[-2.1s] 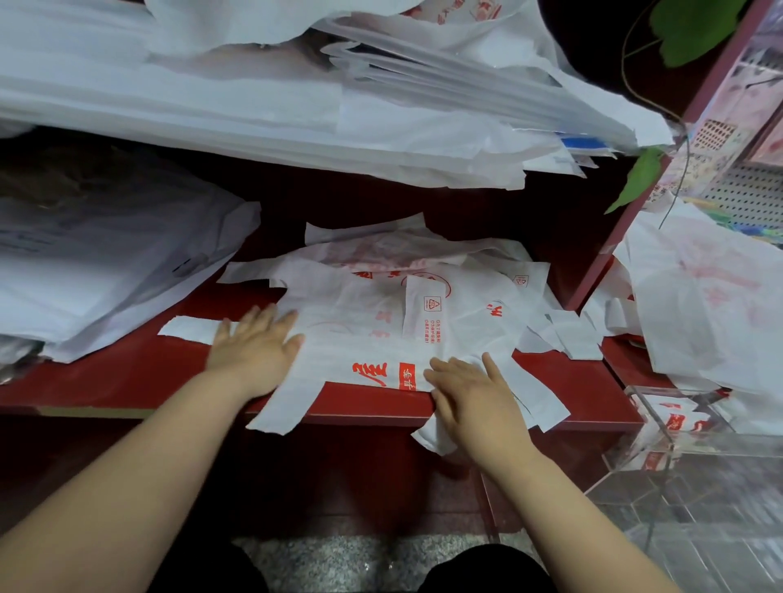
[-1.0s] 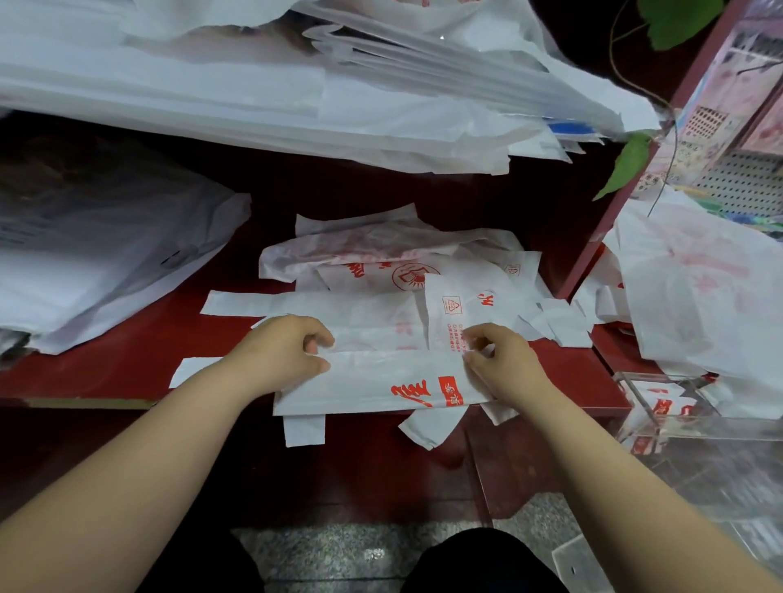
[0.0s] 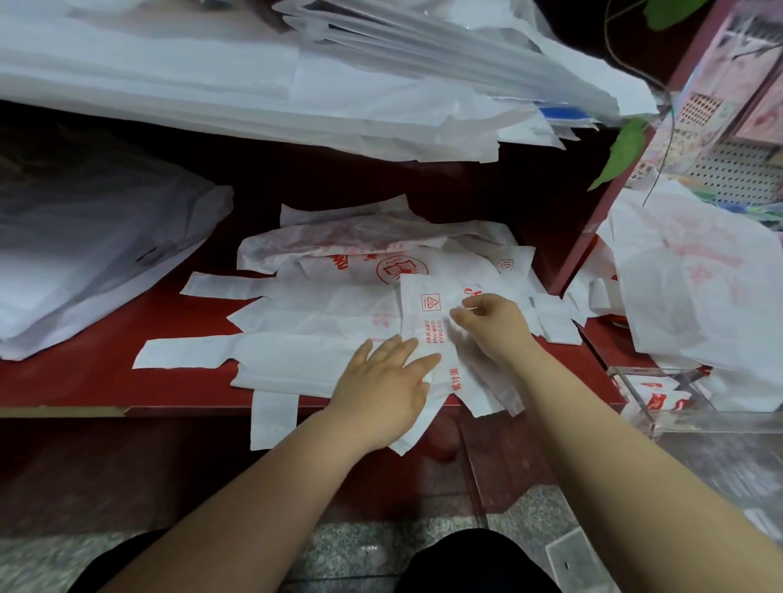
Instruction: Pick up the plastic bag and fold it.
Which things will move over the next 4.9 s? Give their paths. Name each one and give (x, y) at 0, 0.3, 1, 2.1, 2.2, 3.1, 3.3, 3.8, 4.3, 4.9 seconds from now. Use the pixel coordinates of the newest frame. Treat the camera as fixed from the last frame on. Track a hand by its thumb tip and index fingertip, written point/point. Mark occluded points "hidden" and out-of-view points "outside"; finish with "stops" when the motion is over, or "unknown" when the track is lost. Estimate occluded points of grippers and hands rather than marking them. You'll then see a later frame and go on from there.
white plastic bag with red print: (343, 339) (339, 332) (340, 319) (325, 324) (318, 322) (330, 339) (342, 334) (331, 348) stops
left hand: (428, 369)/(440, 334) (427, 363)/(438, 340) (416, 372)/(398, 373) (419, 368)/(445, 299) (413, 355)/(435, 301) (415, 380)/(407, 339) (372, 353)/(356, 308) (308, 304)/(316, 274) (324, 335)/(301, 297) (305, 345)/(291, 306)
right hand: (449, 306)/(457, 301) (439, 324)/(449, 333) (446, 326)/(448, 324) (458, 360)/(439, 370) (458, 360)/(442, 368) (425, 385)/(414, 374) (423, 379)/(416, 373) (429, 382)/(416, 372) (427, 390)/(415, 373) (422, 376)/(421, 337)

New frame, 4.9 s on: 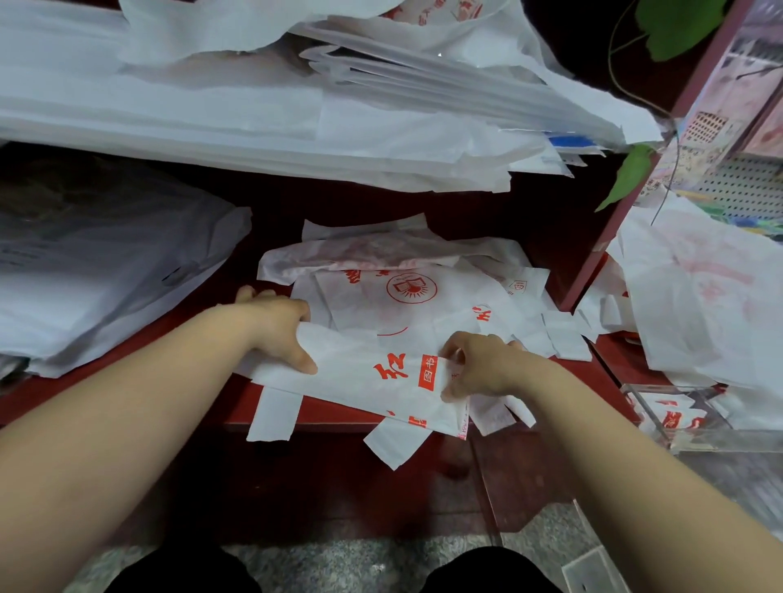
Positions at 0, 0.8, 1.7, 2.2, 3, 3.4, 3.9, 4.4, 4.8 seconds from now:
white plastic bag with red print: (349, 367) (377, 397) (390, 399) (394, 383) (393, 347) (392, 349) (388, 345) (388, 356) (375, 389)
left hand: (322, 362)/(309, 324) (343, 399)/(359, 389) (371, 428)/(374, 427) (371, 368)/(381, 375) (398, 389)/(390, 330) (386, 403)/(383, 394) (392, 393)/(382, 398) (383, 393)/(388, 370) (369, 428)/(376, 403)
right hand: (436, 393)/(435, 354) (417, 278)/(397, 251) (393, 461)/(390, 406) (414, 392)/(436, 416) (420, 350)/(426, 347) (423, 360)/(423, 351) (412, 406)/(407, 393) (415, 379)/(409, 391) (408, 445)/(393, 406)

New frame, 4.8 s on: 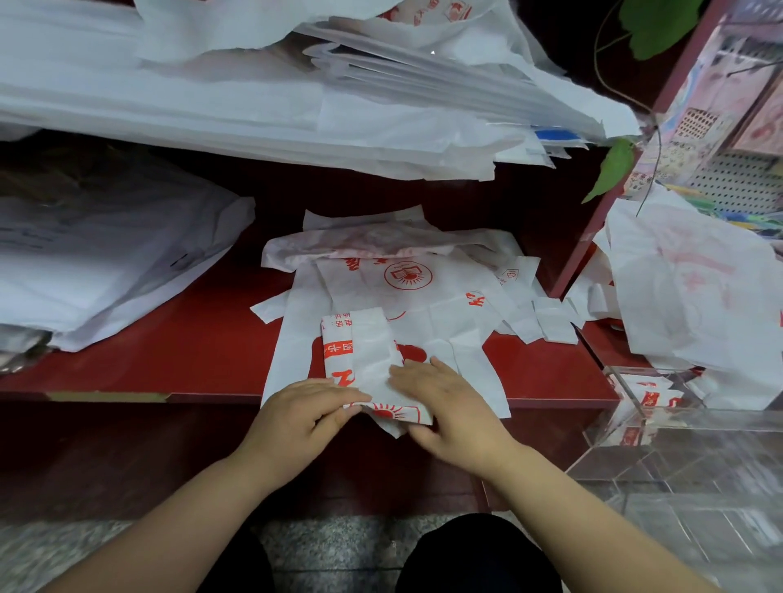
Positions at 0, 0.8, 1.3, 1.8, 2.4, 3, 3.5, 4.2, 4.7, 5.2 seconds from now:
white plastic bag with red print: (371, 364) (361, 346) (353, 353) (351, 353) (348, 343) (358, 346) (357, 347) (349, 369) (493, 354) (697, 376)
left hand: (364, 395)/(370, 376) (348, 345)/(340, 368) (370, 392)/(365, 358) (344, 381)/(347, 336) (343, 342)/(292, 287) (362, 355)/(352, 308) (376, 367)/(355, 313) (328, 381)/(340, 365) (465, 342)/(483, 332) (650, 357)/(655, 346)
right hand: (400, 417)/(387, 382) (392, 343)/(399, 353) (379, 358)/(382, 359) (373, 365)/(375, 379) (379, 338)/(385, 335) (382, 339)/(384, 329) (367, 360)/(360, 324) (370, 378)/(349, 345) (490, 333)/(481, 343) (691, 375)/(691, 371)

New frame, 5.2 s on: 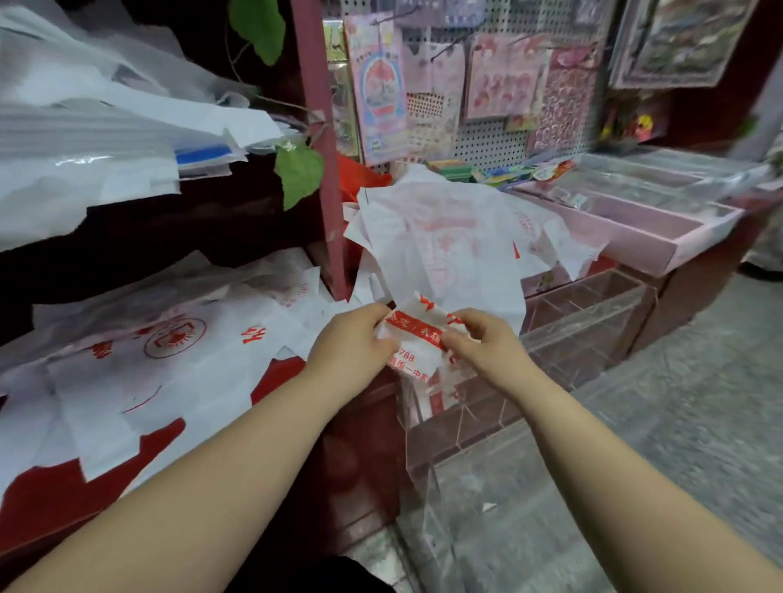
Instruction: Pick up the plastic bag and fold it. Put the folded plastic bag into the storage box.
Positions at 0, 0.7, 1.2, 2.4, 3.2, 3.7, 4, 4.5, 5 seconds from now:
white plastic bag with red print: (418, 339) (427, 348) (425, 345) (434, 373) (438, 361) (440, 353) stops
white plastic bag with red print: (135, 312) (135, 312) (135, 312) (135, 312) (135, 312) (135, 312) (129, 313) (76, 350) (63, 431)
left hand: (392, 333)/(398, 319) (406, 335)/(402, 336) (417, 338)/(420, 329) (426, 353)/(421, 360) (192, 430)/(213, 424) (12, 480)/(11, 434) outside/(14, 489) outside outside
right hand: (437, 333)/(433, 330) (471, 339)/(458, 326) (446, 339)/(446, 347) (452, 349)/(439, 344) (368, 373)/(363, 364) (102, 395)/(113, 360) (83, 330)/(77, 301) (57, 343)/(75, 352) (93, 405)/(85, 402)

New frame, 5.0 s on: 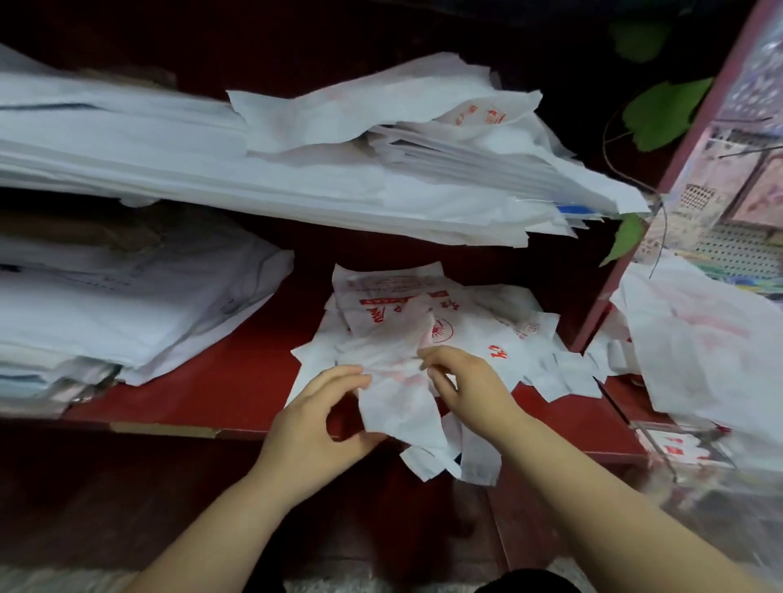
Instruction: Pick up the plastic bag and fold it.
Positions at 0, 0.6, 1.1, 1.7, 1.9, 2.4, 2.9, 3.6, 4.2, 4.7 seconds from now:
white plastic bag with red print: (399, 373) (405, 363) (409, 361) (424, 328) (411, 378) (391, 361) (372, 377) (394, 398) (411, 372) (410, 366)
left hand: (384, 442)/(384, 383) (385, 378)/(385, 344) (393, 349)/(395, 322) (322, 286)/(330, 278) (316, 377)/(323, 380) (295, 379)/(310, 367) (296, 408)/(293, 428) (299, 433)/(307, 440) (341, 437)/(350, 433) (361, 419)/(364, 417)
right hand: (429, 364)/(417, 358) (415, 418)/(421, 362) (446, 400)/(417, 371) (502, 319)/(486, 311) (508, 410)/(484, 395) (452, 372)/(436, 364) (431, 375)/(428, 353) (477, 401)/(463, 382) (497, 359)/(502, 325) (475, 432)/(467, 419)

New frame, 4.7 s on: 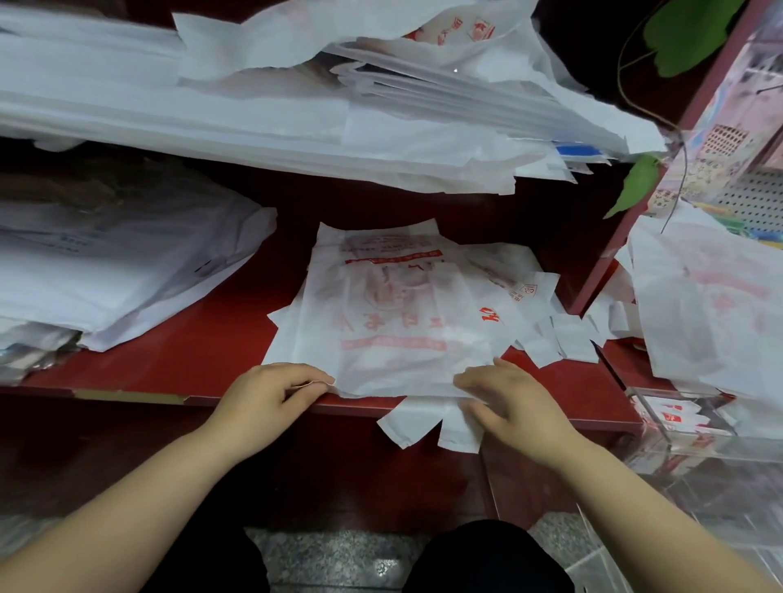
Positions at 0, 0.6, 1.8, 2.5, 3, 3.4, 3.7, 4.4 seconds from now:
white plastic bag with red print: (394, 330) (392, 326) (382, 328) (379, 327) (355, 326) (345, 323) (335, 324) (357, 351)
left hand: (332, 386)/(340, 383) (311, 341)/(310, 356) (421, 397)/(403, 338) (361, 411)/(381, 331) (283, 397)/(295, 402) (292, 432)/(290, 406) (265, 390)/(266, 398) (421, 420)/(439, 416)
right hand: (457, 399)/(452, 385) (483, 346)/(483, 364) (463, 337)/(459, 321) (471, 369)/(461, 337) (457, 359)/(456, 369) (388, 385)/(393, 373) (337, 428)/(337, 394) (441, 415)/(437, 398)

